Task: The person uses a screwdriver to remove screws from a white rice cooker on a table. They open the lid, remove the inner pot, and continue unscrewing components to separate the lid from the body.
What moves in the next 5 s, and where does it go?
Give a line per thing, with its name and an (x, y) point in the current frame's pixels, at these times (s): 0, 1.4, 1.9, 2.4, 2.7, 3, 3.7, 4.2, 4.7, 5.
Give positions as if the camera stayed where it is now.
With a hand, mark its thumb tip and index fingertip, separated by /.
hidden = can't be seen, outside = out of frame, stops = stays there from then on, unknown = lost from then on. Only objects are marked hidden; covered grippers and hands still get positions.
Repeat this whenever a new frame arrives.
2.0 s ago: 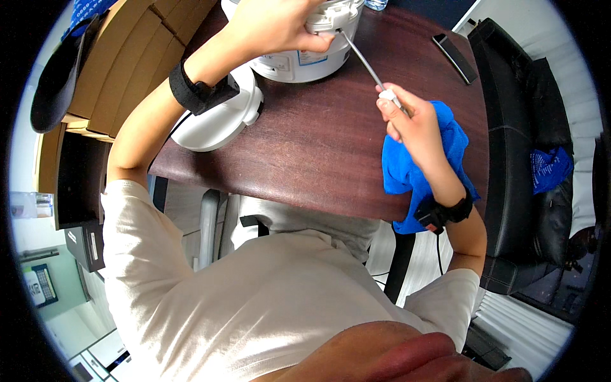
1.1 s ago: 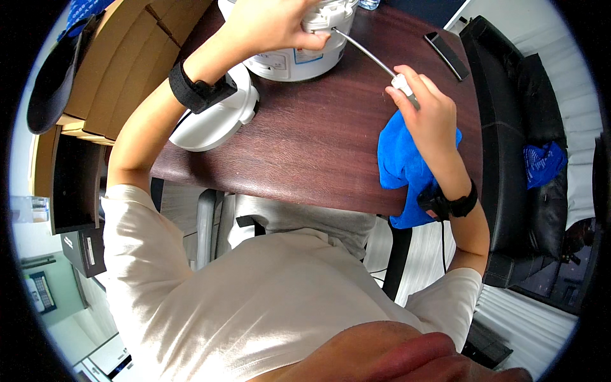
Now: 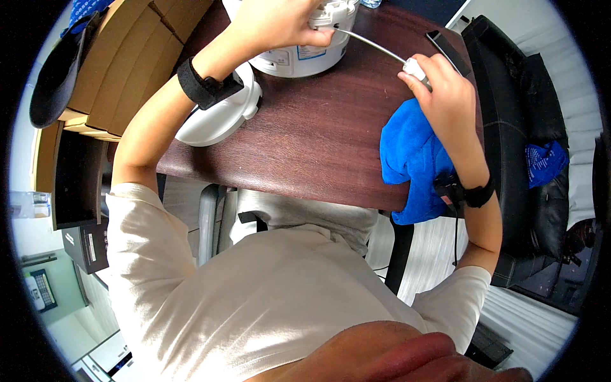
screwdriver with gray and white handle: (408, 65) (369, 93) (375, 134) (404, 148) (415, 156) (423, 157) (403, 145) (394, 104) (401, 91) (401, 91)
white rice cooker lid: (220, 113) (220, 113) (220, 113) (242, 124) (266, 119) (329, 119) (324, 134) (332, 141) (330, 137) (327, 137)
left hand: (327, 31)/outside (327, 31)/outside (225, 100)/(234, 59) (232, 106)/(237, 87) (266, 87)/(295, 75) (344, 93)/(362, 100) (294, 93)/(301, 85) (305, 98)/(319, 85) (304, 97)/(323, 82) (303, 97)/(325, 81)
right hand: (402, 77)/(416, 61) (362, 95)/(359, 115) (371, 142)/(379, 155) (399, 160)/(399, 167) (413, 168)/(409, 175) (419, 169)/(417, 169) (406, 158)/(414, 146) (401, 112)/(402, 100) (412, 104)/(411, 84) (412, 103)/(411, 83)

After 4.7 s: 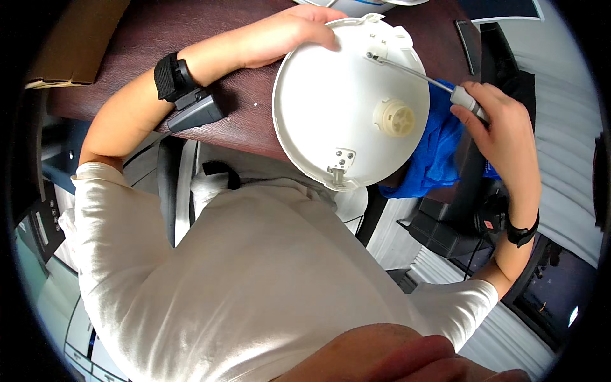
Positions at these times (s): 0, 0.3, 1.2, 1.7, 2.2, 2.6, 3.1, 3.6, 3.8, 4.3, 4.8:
screwdriver with gray and white handle: (452, 92) (457, 95) (469, 97) (454, 76) (440, 93) (446, 88) (433, 99) (438, 101) (435, 104) (445, 90) (443, 92)
left hand: (338, 48)/(356, 34) (339, 48)/(365, 36) (346, 50)/(377, 37) (335, 49)/(368, 42) (329, 47)/(357, 41) (338, 49)/(358, 42) (331, 49)/(352, 47) (332, 52)/(355, 47) (334, 52)/(359, 47) (324, 53)/(357, 51) (329, 47)/(360, 38)
right hand: (458, 111)/(465, 91) (463, 114)/(471, 95) (474, 118)/(483, 95) (462, 91)/(476, 78) (437, 90)/(448, 118) (448, 97)/(464, 95) (437, 113)/(453, 114) (439, 107)/(453, 121) (439, 119)/(447, 117) (447, 105)/(465, 97) (458, 104)/(448, 98)

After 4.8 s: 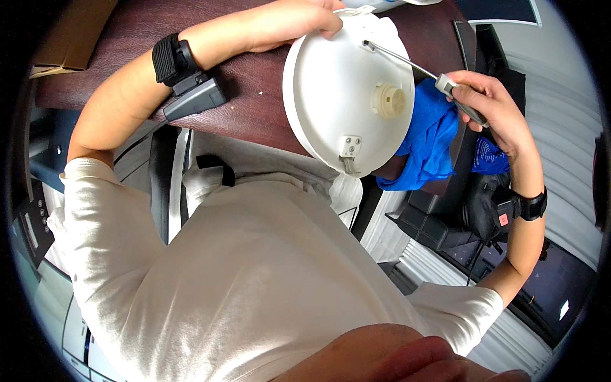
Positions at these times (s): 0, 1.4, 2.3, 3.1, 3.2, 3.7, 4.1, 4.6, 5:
screwdriver with gray and white handle: (438, 80) (440, 76) (441, 101) (415, 93) (418, 90) (457, 90) (446, 96) (441, 98) (421, 92)
white rice cooker lid: (349, 93) (348, 95) (350, 78) (374, 33) (372, 32) (360, 32) stops
left hand: (330, 35)/(358, 29) (328, 38)/(355, 32) (347, 33)/(375, 14) (292, 49)/outside (291, 49)/outside (290, 49)/outside (308, 51)/outside (310, 54)/outside (293, 53)/outside
right hand: (453, 90)/(443, 86) (437, 75)/(469, 109) (442, 101)/(457, 146) (408, 106)/(402, 122) (411, 104)/(407, 119) (448, 101)/(465, 112) (443, 106)/(441, 132) (442, 108)/(435, 137) (431, 93)/(417, 136)

